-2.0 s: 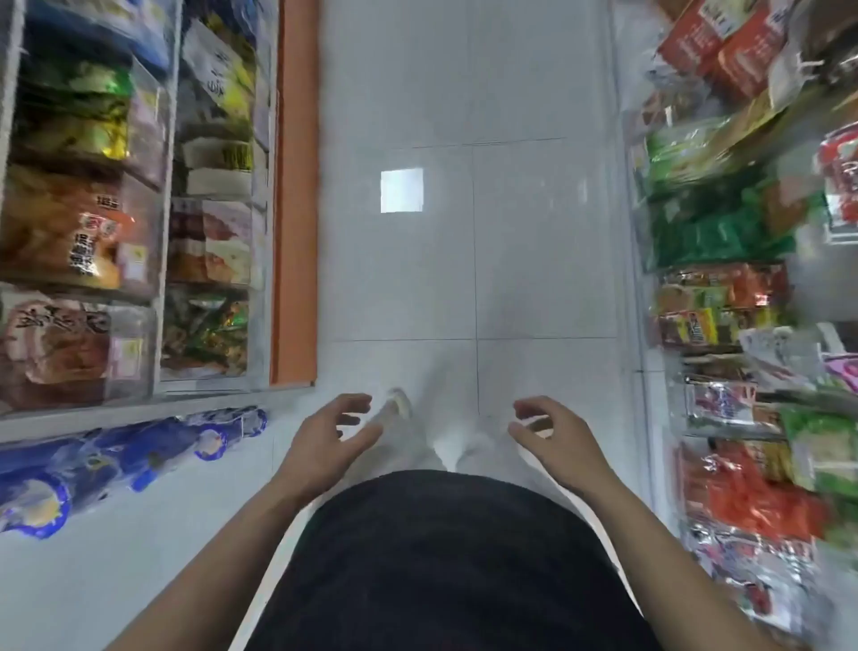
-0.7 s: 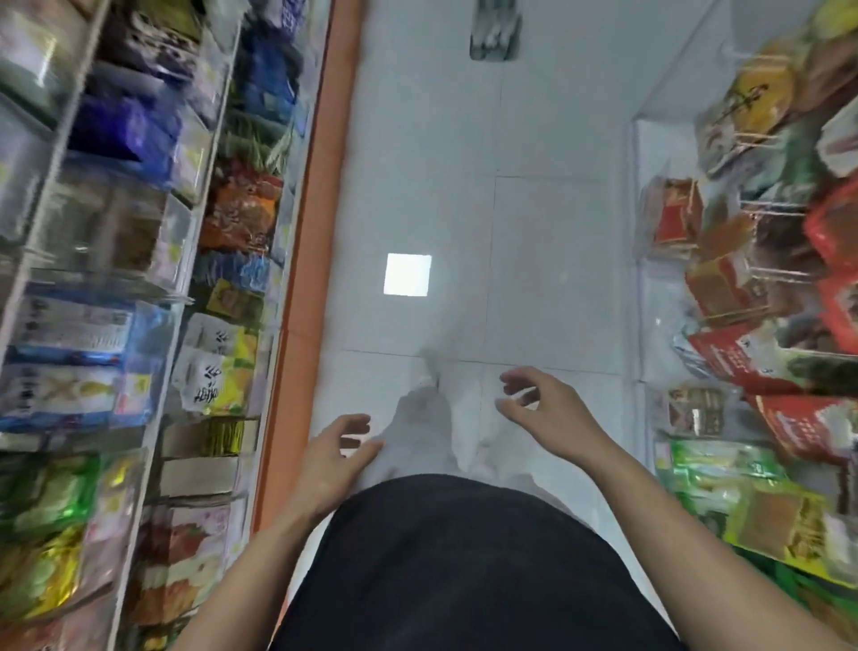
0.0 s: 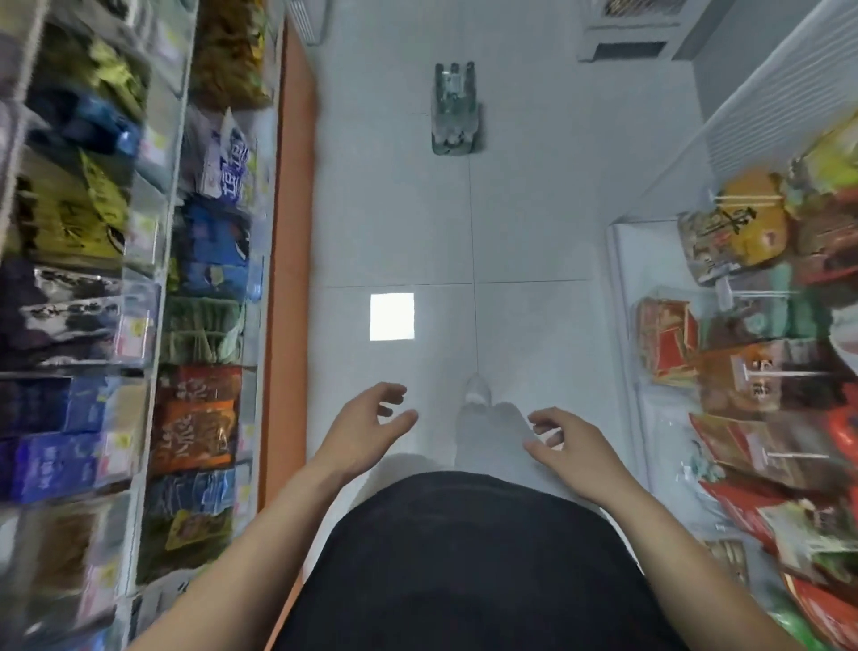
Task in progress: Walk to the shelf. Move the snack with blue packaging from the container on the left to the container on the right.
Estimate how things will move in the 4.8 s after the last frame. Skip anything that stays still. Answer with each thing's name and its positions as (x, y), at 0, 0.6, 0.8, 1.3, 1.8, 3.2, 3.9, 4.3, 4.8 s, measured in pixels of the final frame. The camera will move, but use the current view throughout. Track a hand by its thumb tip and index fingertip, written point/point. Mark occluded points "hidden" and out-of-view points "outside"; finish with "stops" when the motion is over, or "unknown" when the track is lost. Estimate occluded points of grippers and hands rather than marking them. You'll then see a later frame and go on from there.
blue and green snack packets: hidden hidden hidden hidden hidden (252, 63) (245, 50) (230, 28) (222, 3)
left hand: (414, 406)/(408, 387) (358, 160)/(352, 161) (371, 49)/(368, 54) outside outside (248, 57)/(237, 64) (259, 57)/(250, 64) (242, 36)/(237, 38) outside
right hand: (524, 440)/(525, 419) (449, 126)/(450, 116) (469, 85)/(470, 78) outside outside (250, 40)/(240, 43) (253, 46)/(249, 38) (234, 7)/(237, 4) outside

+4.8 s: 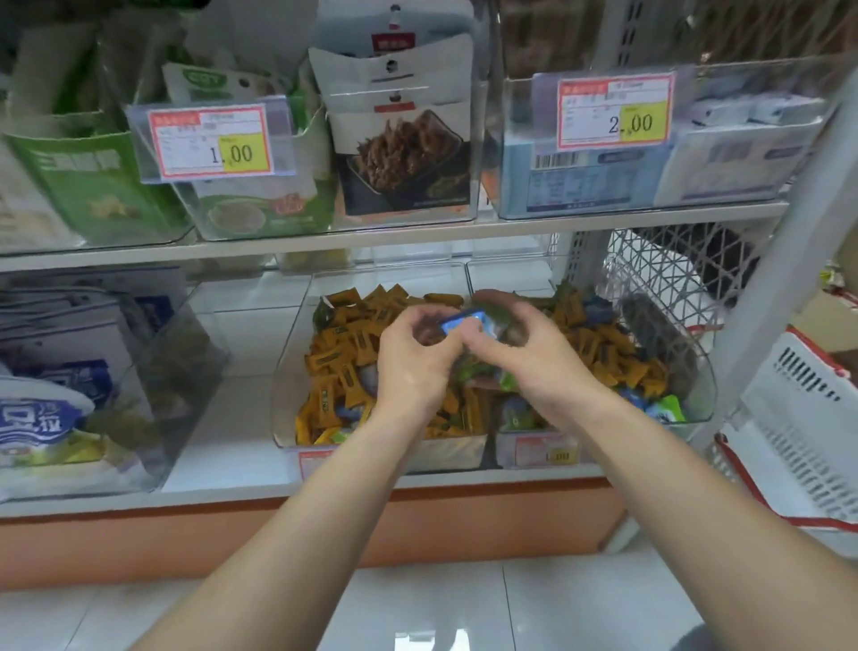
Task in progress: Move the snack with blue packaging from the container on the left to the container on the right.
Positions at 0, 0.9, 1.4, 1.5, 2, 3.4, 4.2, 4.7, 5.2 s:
blue and green snack packets: (469, 329) (563, 355) stops
bunch of blue and green snack packets: hidden (367, 346) (278, 346) (281, 347) (317, 356) (251, 370) (286, 369) (238, 377) (239, 378)
left hand: (471, 322)/(458, 315) (373, 348)/(376, 329) (280, 352)/(280, 325) (286, 352)/(281, 328) (299, 358)/(295, 334) (267, 368)/(246, 338) (303, 345)/(299, 339) (253, 367)/(250, 357) (258, 369)/(257, 361)
right hand: (465, 328)/(473, 300) (405, 345)/(400, 328) (343, 406)/(359, 385) (343, 406)/(356, 385) (348, 339)/(351, 336) (353, 404)/(346, 390) (309, 350)/(314, 335) (341, 426)/(329, 417) (352, 418)/(349, 417)

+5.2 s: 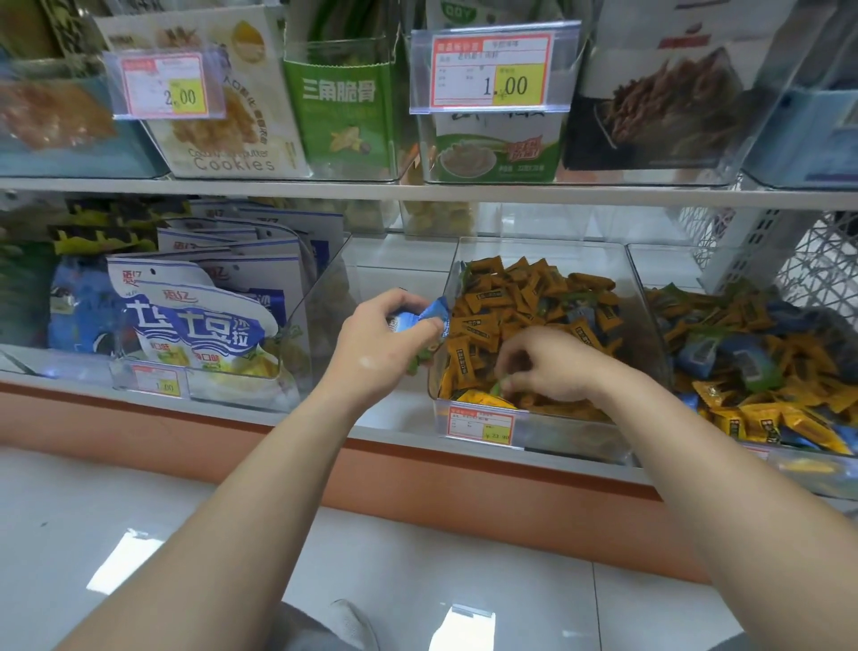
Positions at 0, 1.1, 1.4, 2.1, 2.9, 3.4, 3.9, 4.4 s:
bunch of blue and green snack packets: (421, 323) (756, 356) stops
blue and green snack packet: hidden hidden hidden hidden (530, 426) (549, 406) (584, 349) (607, 347)
left hand: (437, 318)/(437, 310) (752, 315)/(727, 280) (602, 381)/(598, 359) (581, 415)/(570, 403) (522, 412)/(532, 408) (519, 446)/(519, 412) (527, 444)/(527, 417) (536, 460)/(539, 423)
right hand: (498, 385)/(498, 383) (787, 331)/(795, 305) (676, 330)/(670, 305) (581, 390)/(568, 384) (557, 406)/(571, 421) (548, 405)/(579, 411) (596, 333)/(577, 324) (609, 326)/(598, 316)

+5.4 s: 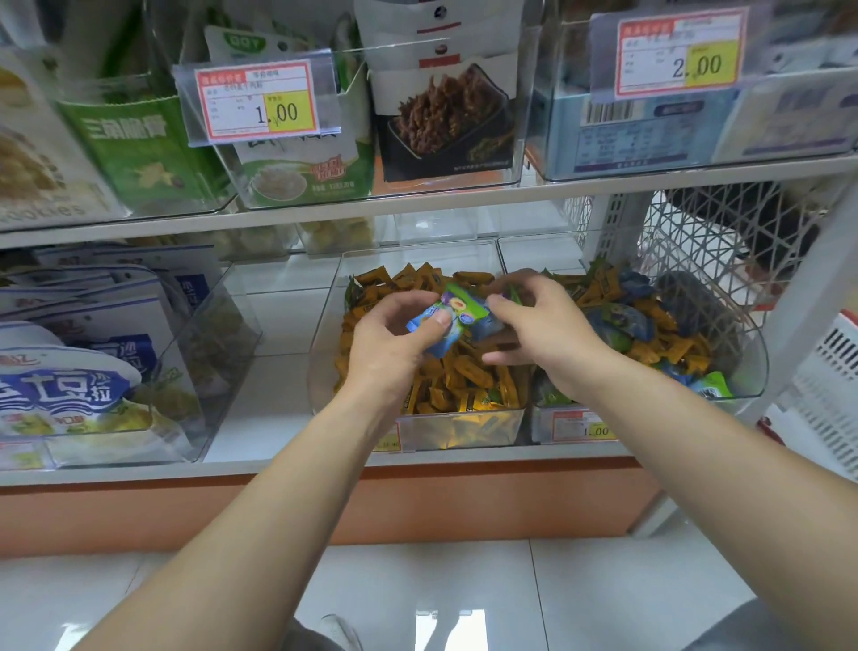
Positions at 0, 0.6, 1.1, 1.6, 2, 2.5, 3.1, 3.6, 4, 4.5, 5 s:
blue and green snack packet: (452, 319) (554, 338) hidden hidden hidden hidden hidden hidden hidden hidden hidden
blue and green snack packet: hidden hidden (480, 390) (481, 398) (500, 328) (548, 319) (534, 290) (564, 298) hidden hidden hidden
blue and green snack packet: hidden hidden hidden hidden hidden (491, 407) (498, 314) (556, 388) stops
blue and green snack packet: hidden hidden hidden hidden hidden hidden hidden (483, 390) (483, 390) (481, 379) (466, 326)
left hand: (448, 312)/(439, 300) (503, 379)/(496, 379) (472, 374)/(472, 371) (497, 392)/(476, 379) (492, 328)/(474, 307) (483, 399)/(490, 388) (490, 313)/(481, 295) (482, 370)/(486, 339) (467, 358)/(433, 362) (485, 399)/(482, 357) (456, 327)/(454, 313)
right hand: (489, 292)/(486, 292) (573, 316)/(568, 293) (540, 307)/(532, 287) (501, 329)/(486, 310) (494, 317)/(488, 302) (541, 314)/(538, 301) (522, 285)/(520, 277) (569, 299)/(563, 272) (518, 306)/(518, 283) (500, 359)/(511, 291) (488, 353)/(501, 279)

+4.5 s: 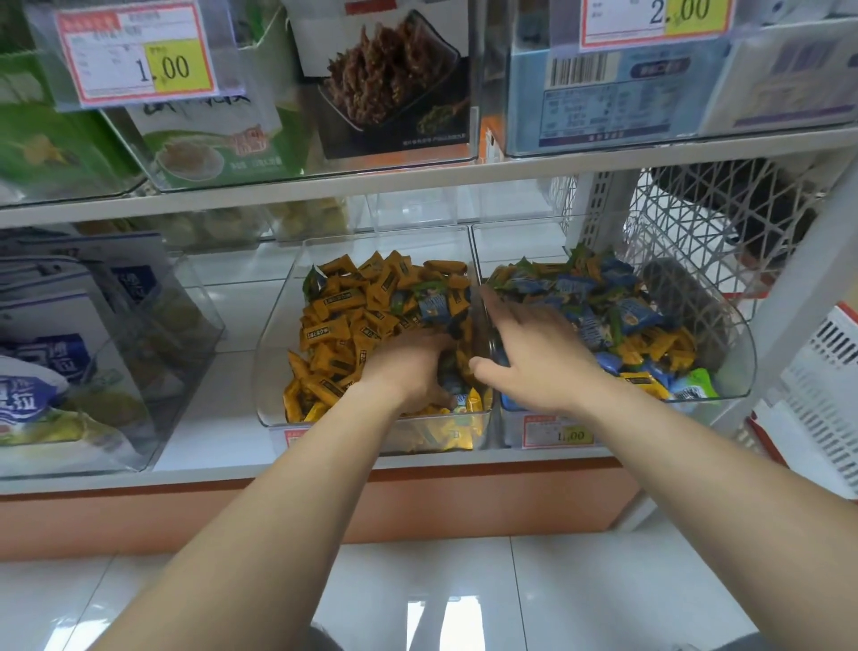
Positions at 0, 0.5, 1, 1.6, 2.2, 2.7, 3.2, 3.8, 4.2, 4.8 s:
blue and green snack packet: (450, 378) (429, 323) (520, 288) (534, 327) hidden hidden hidden hidden hidden hidden
blue and green snack packet: hidden hidden hidden hidden (439, 311) (525, 319) (522, 323) (514, 317) hidden hidden
blue and green snack packet: (432, 306) (432, 306) (432, 306) (432, 306) (432, 306) (432, 306) (445, 305) (409, 286) (463, 291) (551, 342)
left hand: (456, 398)/(454, 353) (421, 323)/(420, 307) (463, 341)/(466, 329) (457, 406)/(472, 382) (446, 319)/(436, 315) (425, 326)/(426, 302) (466, 335)/(438, 280) (423, 292)/(404, 272) (464, 300)/(446, 275) (432, 300)/(432, 276)
right hand: (468, 357)/(483, 282) (453, 352)/(470, 270) (523, 268)/(528, 241) (550, 296)/(544, 276) (465, 303)/(452, 273) (524, 305)/(519, 289) (509, 332)/(509, 290) (507, 329)/(505, 284) (478, 274)/(468, 249) (550, 276)/(538, 257)

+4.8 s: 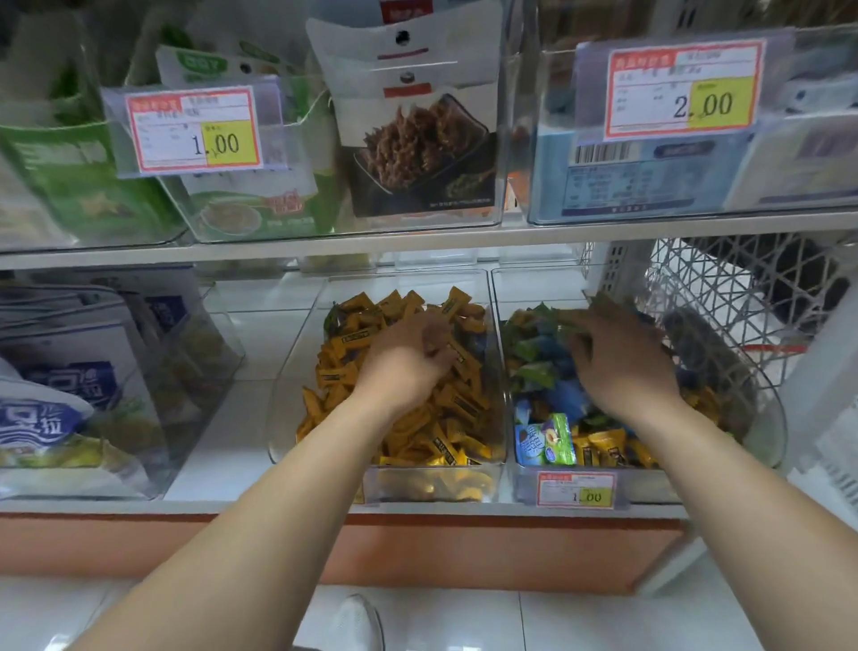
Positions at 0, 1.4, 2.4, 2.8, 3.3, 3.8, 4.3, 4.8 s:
blue and green snack packet: hidden (438, 318) (538, 346) (537, 348) (537, 348) hidden hidden hidden
blue and green snack packet: hidden hidden hidden hidden hidden (402, 329) (492, 326) (533, 344)
left hand: (450, 346)/(451, 321) (439, 323)/(431, 300) (360, 328)/(336, 292) (383, 319)/(360, 305) (401, 338)/(394, 320) (392, 314)/(399, 301) (475, 317)/(481, 299) (476, 349)/(482, 349)
right hand: (569, 328)/(557, 307) (492, 324)/(483, 286) (538, 341)/(532, 321) (540, 343)/(533, 324) (535, 343)/(528, 328) (536, 329)/(533, 299) (499, 318)/(494, 305) (548, 331)/(544, 314)

